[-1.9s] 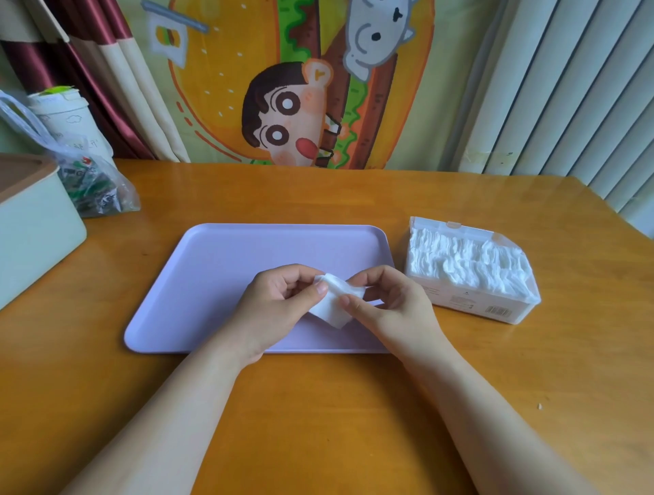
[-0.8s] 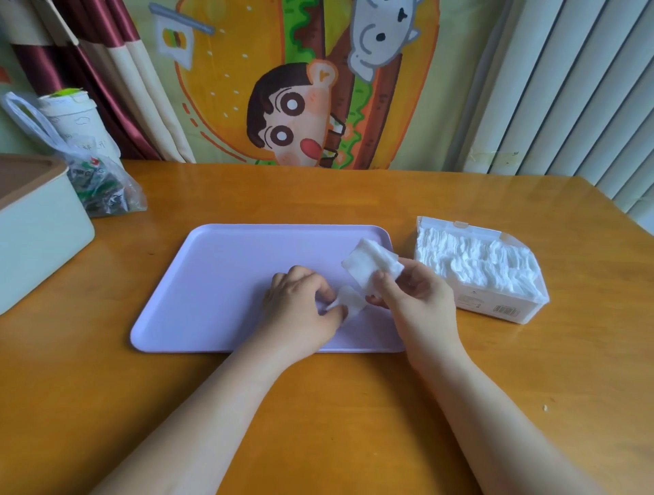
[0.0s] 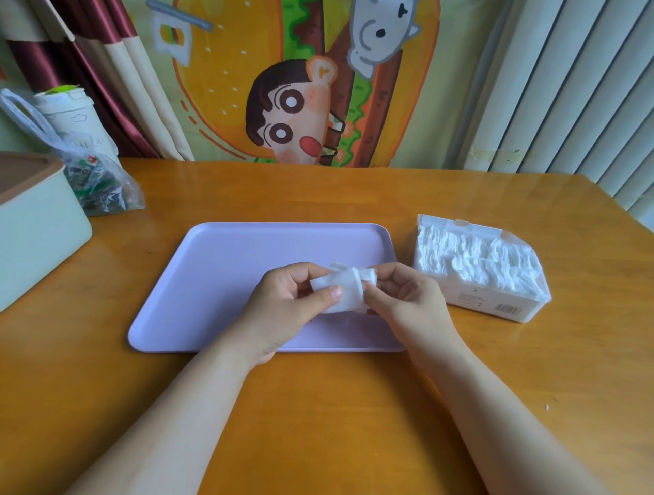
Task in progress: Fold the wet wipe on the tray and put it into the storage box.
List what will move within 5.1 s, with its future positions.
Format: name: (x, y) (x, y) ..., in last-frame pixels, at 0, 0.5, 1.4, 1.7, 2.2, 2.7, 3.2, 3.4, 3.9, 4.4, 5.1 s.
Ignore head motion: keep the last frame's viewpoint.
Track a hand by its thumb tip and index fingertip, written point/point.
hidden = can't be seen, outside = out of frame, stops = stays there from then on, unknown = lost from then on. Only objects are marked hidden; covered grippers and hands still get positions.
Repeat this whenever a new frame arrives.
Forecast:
stack of white wipes: (350, 288) (350, 290) (355, 290) (360, 289) (351, 294) (353, 299) (358, 300) (362, 290) (359, 299) (361, 289) (342, 284)
left hand: (337, 291)/(337, 289) (335, 289)/(337, 284) (343, 296)/(330, 290) (343, 300)/(339, 285) (343, 292)/(343, 277) (345, 298)/(341, 287) (350, 299)/(344, 289) (348, 297)/(345, 290) (348, 297)/(351, 293) (341, 296)/(347, 283) (325, 280)/(327, 266)
right hand: (362, 285)/(361, 282) (366, 282)/(350, 277) (378, 267)/(364, 291) (385, 263)/(363, 270) (373, 271)/(354, 282) (371, 273)/(349, 283) (371, 268)/(357, 277) (380, 263)/(365, 271) (372, 269)/(357, 281) (382, 263)/(367, 274) (362, 290)/(357, 284)

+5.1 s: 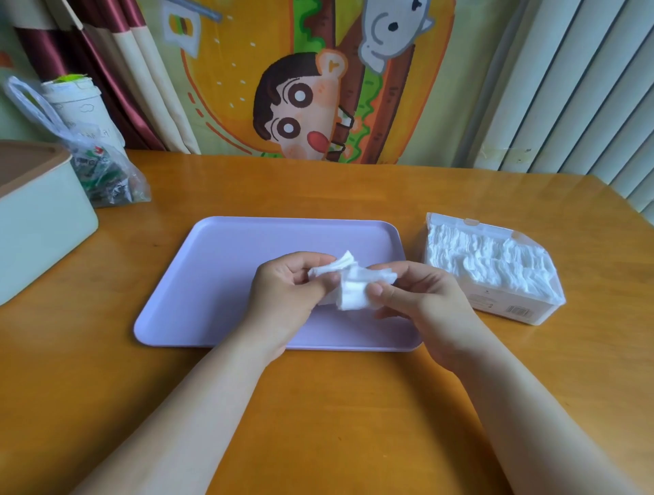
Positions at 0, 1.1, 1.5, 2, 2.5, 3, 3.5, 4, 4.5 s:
left hand: (334, 277)/(336, 263) (347, 271)/(342, 271) (337, 276)/(340, 274) (339, 270)/(341, 272) (326, 256)/(317, 256) (339, 278)/(337, 276) (341, 276)/(339, 277) (339, 284)/(348, 275) (337, 281)/(331, 278)
right hand: (372, 288)/(367, 282) (368, 286)/(374, 280) (367, 285)/(366, 276) (381, 277)/(374, 273) (388, 269)/(380, 270) (382, 275)/(372, 275) (372, 282)/(370, 273) (359, 305)/(358, 273) (361, 299)/(357, 279)

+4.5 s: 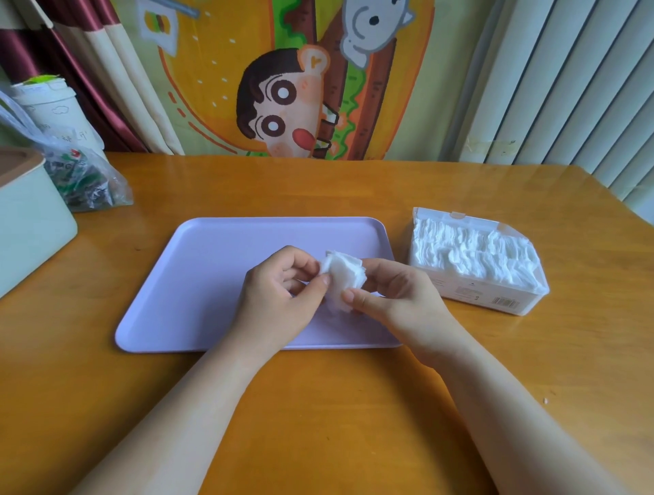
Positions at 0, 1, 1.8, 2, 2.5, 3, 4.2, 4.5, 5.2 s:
stack of white wipes: (342, 279) (349, 274) (339, 280) (338, 281) (341, 276) (335, 276) (342, 275) (364, 267) (370, 269)
left hand: (322, 280)/(316, 276) (324, 277)/(316, 272) (316, 273)/(318, 262) (319, 273)/(328, 264) (318, 263)/(333, 264) (303, 257)/(316, 266) (321, 263)/(341, 267) (309, 261)/(323, 256) (326, 284)/(318, 282)
right hand: (347, 296)/(343, 276) (361, 280)/(353, 268) (349, 288)/(344, 283) (349, 285)/(351, 281) (353, 273)/(355, 281) (350, 287)/(358, 281) (341, 279)/(342, 273) (365, 269)/(356, 264) (367, 263)/(369, 268)

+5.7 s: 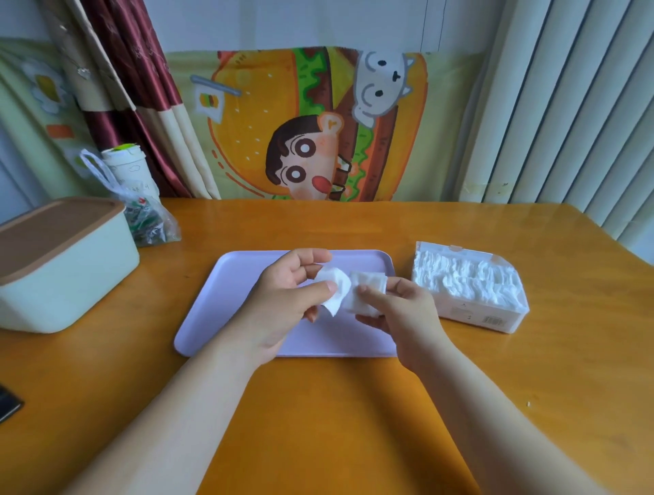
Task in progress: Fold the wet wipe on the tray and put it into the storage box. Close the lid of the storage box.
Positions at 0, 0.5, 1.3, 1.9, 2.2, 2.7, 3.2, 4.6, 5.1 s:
stack of white wipes: (366, 292) (383, 302) (437, 314) (513, 262) (548, 274) (581, 283) (545, 279) hidden hidden
single white wipe: (332, 289) (375, 301) hidden hidden hidden hidden hidden hidden hidden
left hand: (333, 284)/(332, 258) (372, 289)/(361, 262) (434, 300)/(422, 285) (513, 270)/(514, 266) (538, 286)/(545, 283) (525, 309)/(546, 299) (519, 303)/(519, 300) (496, 308)/(497, 302) (481, 299)/(493, 298)
right hand: (361, 288)/(365, 291) (389, 304)/(374, 300) (435, 310)/(427, 308) (530, 247)/(511, 281) (539, 262)/(526, 280) (590, 282)/(567, 281) (553, 282)/(533, 281) (500, 290)/(518, 286) (493, 293)/(516, 300)

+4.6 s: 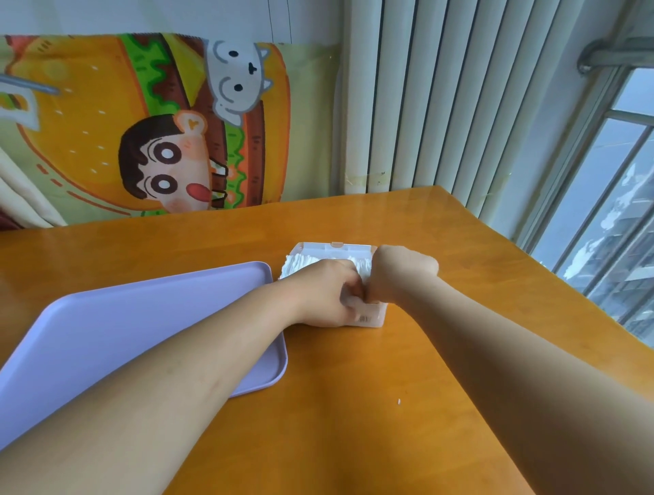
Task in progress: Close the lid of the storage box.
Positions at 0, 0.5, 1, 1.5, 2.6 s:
left hand: (364, 308)/(366, 300) (351, 301)/(362, 297) (286, 253)/(287, 244) (286, 267)/(279, 249) (295, 305)/(303, 279)
right hand: (370, 286)/(384, 279) (362, 291)/(383, 294) (384, 257)/(391, 277) (377, 270)/(382, 237) (352, 300)/(339, 282)

